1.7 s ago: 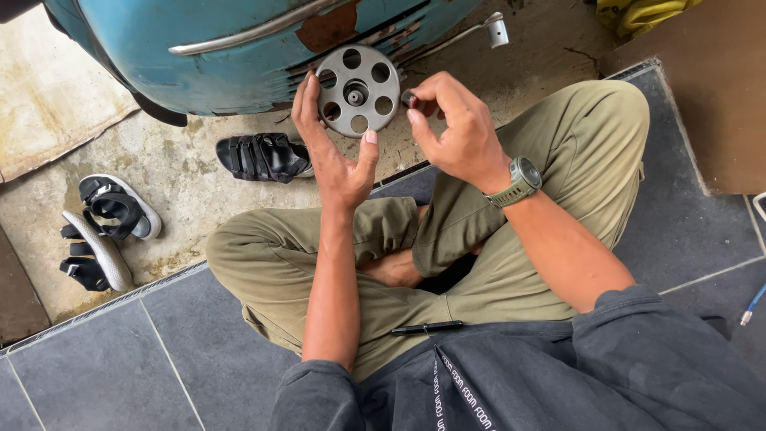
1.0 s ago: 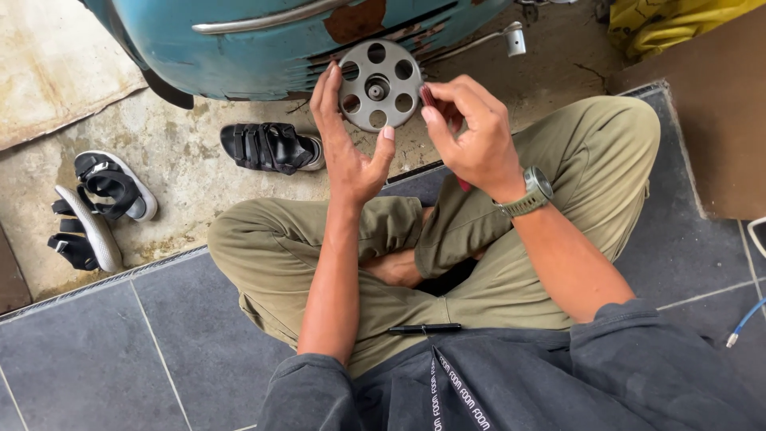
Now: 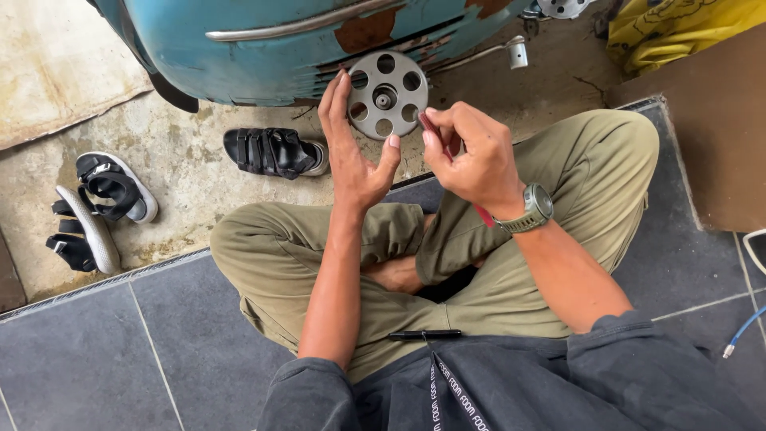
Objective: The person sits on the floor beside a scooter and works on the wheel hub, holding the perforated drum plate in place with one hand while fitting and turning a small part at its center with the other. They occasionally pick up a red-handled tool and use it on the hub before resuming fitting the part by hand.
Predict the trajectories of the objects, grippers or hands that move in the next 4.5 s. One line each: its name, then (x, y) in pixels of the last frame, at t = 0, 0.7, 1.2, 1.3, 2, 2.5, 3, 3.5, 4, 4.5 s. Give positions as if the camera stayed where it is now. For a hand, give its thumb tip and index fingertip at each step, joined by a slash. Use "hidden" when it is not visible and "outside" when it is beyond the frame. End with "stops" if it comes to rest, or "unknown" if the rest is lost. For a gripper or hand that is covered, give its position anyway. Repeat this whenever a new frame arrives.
red-handled brush: (456, 168) (444, 156) (446, 163) (449, 165) (444, 174) (450, 186) (453, 179) (460, 162) (470, 142) (493, 108)
left hand: (396, 139)/(346, 78) (410, 131)/(344, 79) (413, 137)/(347, 83) (413, 140)/(349, 83) (412, 143)/(346, 84) (413, 142)/(349, 83) (413, 143)/(347, 82) (408, 143)/(347, 80) (403, 143)/(342, 80) (425, 143)/(339, 77)
right hand: (430, 135)/(432, 124) (426, 124)/(431, 105) (430, 134)/(434, 107) (434, 132)/(438, 103) (425, 140)/(422, 112) (425, 150)/(417, 131) (427, 144)/(417, 121) (431, 130)/(419, 109) (426, 134)/(413, 115) (436, 121)/(423, 112)

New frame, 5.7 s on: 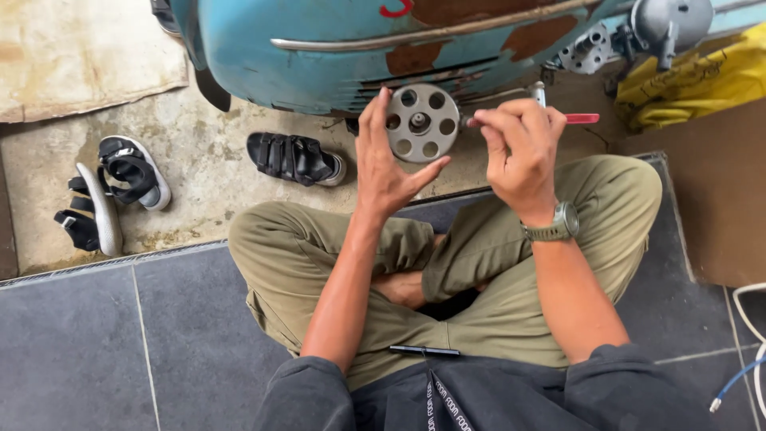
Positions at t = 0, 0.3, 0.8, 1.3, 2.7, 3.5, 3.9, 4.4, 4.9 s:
perforated round metal drum plate: (421, 122) (421, 120) (423, 120) (430, 120) (434, 129) (435, 129) (433, 131) (430, 134) (427, 138)
red-handled brush: (533, 120) (496, 125) (487, 130) (484, 136) (487, 119) (487, 119) (484, 123) (481, 129) (491, 128)
left hand: (450, 160)/(383, 88) (444, 161)/(389, 92) (450, 160)/(386, 88) (448, 159)/(393, 85) (445, 173)/(401, 93) (442, 174)/(414, 86) (441, 175)/(416, 86) (436, 179)/(413, 90) (431, 183)/(416, 91)
right hand: (482, 122)/(472, 112) (482, 128)/(479, 114) (478, 135)/(476, 122) (482, 148)/(477, 130) (482, 127)/(480, 107) (484, 121)/(477, 108) (480, 125)/(473, 115) (477, 130)/(472, 121) (489, 128)/(481, 121)

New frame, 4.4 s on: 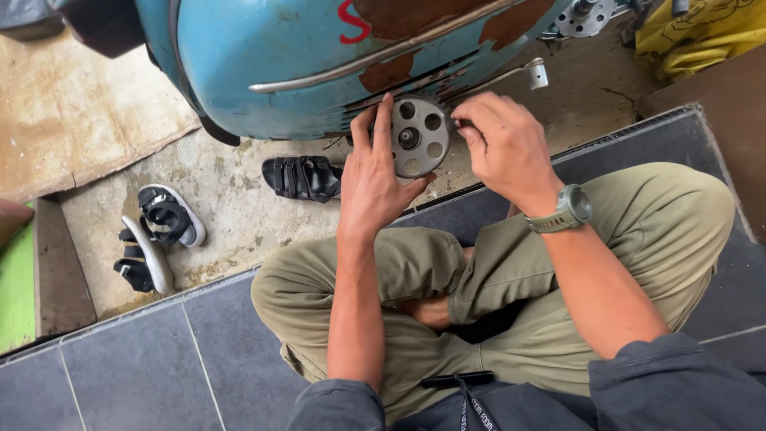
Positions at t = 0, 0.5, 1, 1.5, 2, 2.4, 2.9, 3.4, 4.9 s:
red-handled brush: (464, 125) (473, 123) (461, 134) (466, 132) (459, 135) (461, 137) (465, 135) (459, 142) (490, 123)
left hand: (430, 180)/(388, 96) (424, 185)/(391, 97) (419, 186)/(394, 95) (414, 192)/(391, 98) (423, 194)/(391, 97) (441, 185)/(398, 100) (427, 188)/(396, 99) (424, 188)/(392, 97) (427, 180)/(379, 102)
right hand: (460, 126)/(453, 118) (470, 123)/(462, 118) (459, 136)/(455, 134) (467, 133)/(460, 129) (460, 136)/(451, 131) (463, 143)/(457, 133) (466, 138)/(459, 129) (458, 143)/(449, 133) (464, 135)/(451, 119)

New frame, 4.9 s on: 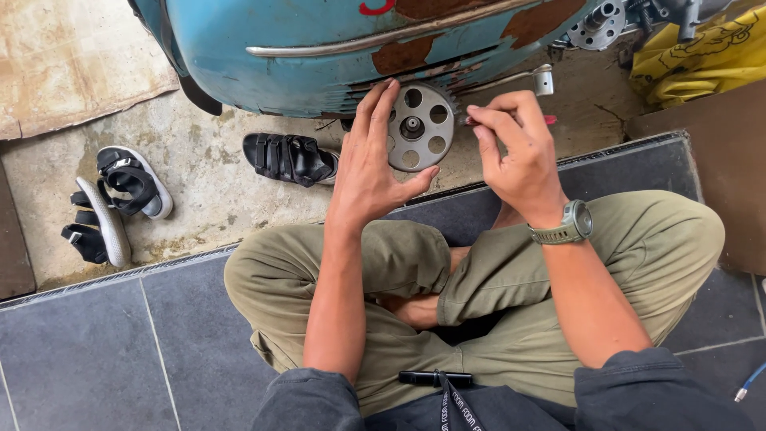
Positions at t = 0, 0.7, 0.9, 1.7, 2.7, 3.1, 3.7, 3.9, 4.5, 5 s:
perforated round metal drum plate: (415, 126) (417, 124) (416, 122) (415, 120) (416, 120) (415, 119) (417, 118) (417, 116) (419, 113) (423, 112)
red-handled brush: (510, 120) (526, 99) (525, 98) (530, 97) (526, 95) (522, 94) (523, 91) (526, 88) (525, 83) (521, 89)
left hand: (433, 172)/(395, 84) (438, 169)/(394, 81) (438, 166)/(391, 78) (439, 165)/(390, 76) (439, 163)/(389, 74) (438, 162)/(390, 75) (442, 161)/(393, 73) (444, 159)/(391, 72) (444, 159)/(396, 71) (448, 158)/(401, 66)
right hand: (480, 130)/(470, 111) (469, 130)/(459, 116) (469, 132)/(456, 115) (476, 126)/(460, 105) (472, 131)/(450, 107) (465, 137)/(445, 113) (470, 131)/(448, 107) (471, 128)/(450, 102) (470, 109)/(448, 93) (459, 119)/(438, 107)

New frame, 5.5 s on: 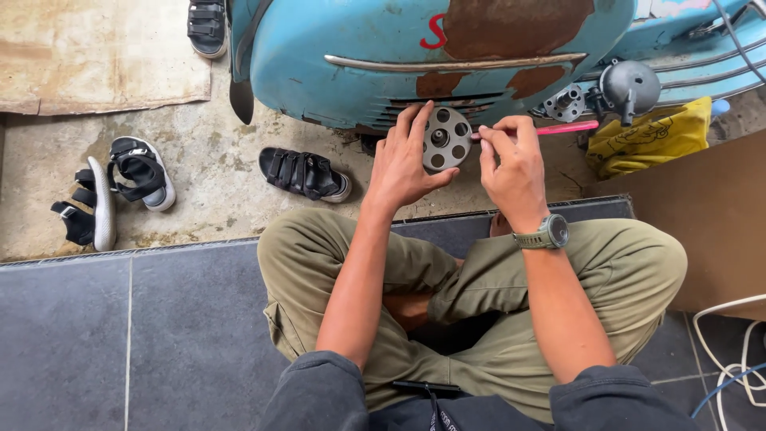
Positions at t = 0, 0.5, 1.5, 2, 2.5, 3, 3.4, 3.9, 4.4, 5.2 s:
red-handled brush: (535, 131) (532, 131) (535, 140) (543, 142) (540, 129) (529, 123) (521, 128) (526, 127) (519, 133) (516, 131)
left hand: (453, 175)/(429, 103) (457, 176)/(434, 104) (456, 182)/(443, 107) (457, 188)/(443, 112) (458, 190)/(423, 110) (458, 190)/(419, 117) stops
right hand: (486, 140)/(480, 131) (475, 144)/(472, 138) (467, 155)/(462, 147) (491, 144)/(489, 132) (499, 133)/(496, 123) (479, 139)/(475, 129) (469, 147)/(464, 141) (474, 145)/(468, 137) (466, 150)/(460, 141) (466, 149)/(459, 141)

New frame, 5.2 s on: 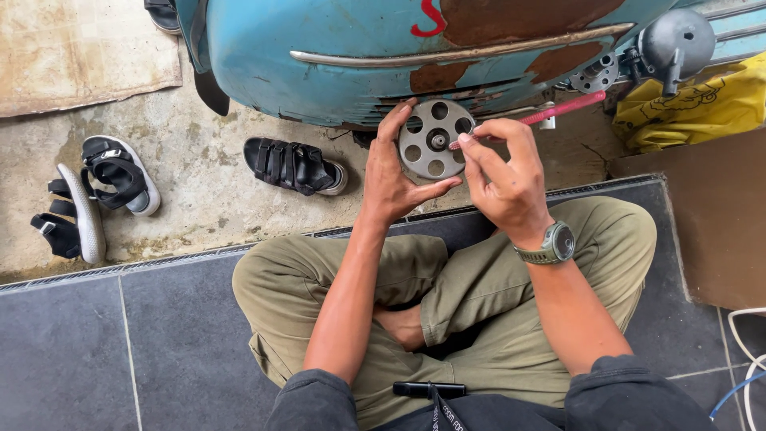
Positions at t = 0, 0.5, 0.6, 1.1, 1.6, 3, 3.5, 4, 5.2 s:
red-handled brush: (528, 120) (535, 115) (525, 118) (531, 115) (528, 117) (536, 114) (523, 113) (537, 103) (512, 107)
black strap sandal: (296, 166) (296, 166) (296, 166) (296, 166) (296, 166) (296, 166) (296, 166) (299, 166) (239, 173)
left hand: (462, 180)/(409, 106) (463, 181)/(410, 105) (463, 180)/(410, 105) (464, 180)/(411, 104) (464, 181)/(412, 106) (469, 187)/(399, 107) (319, 154)/(340, 143) (358, 160)/(355, 160) (315, 139)/(351, 125)
right hand: (470, 142)/(461, 134) (475, 138)/(469, 132) (465, 146)/(457, 141) (471, 140)/(465, 133) (470, 143)/(460, 136) (479, 132)/(471, 120) (518, 118)/(517, 106) (535, 109)/(535, 97) (509, 115)/(510, 101)

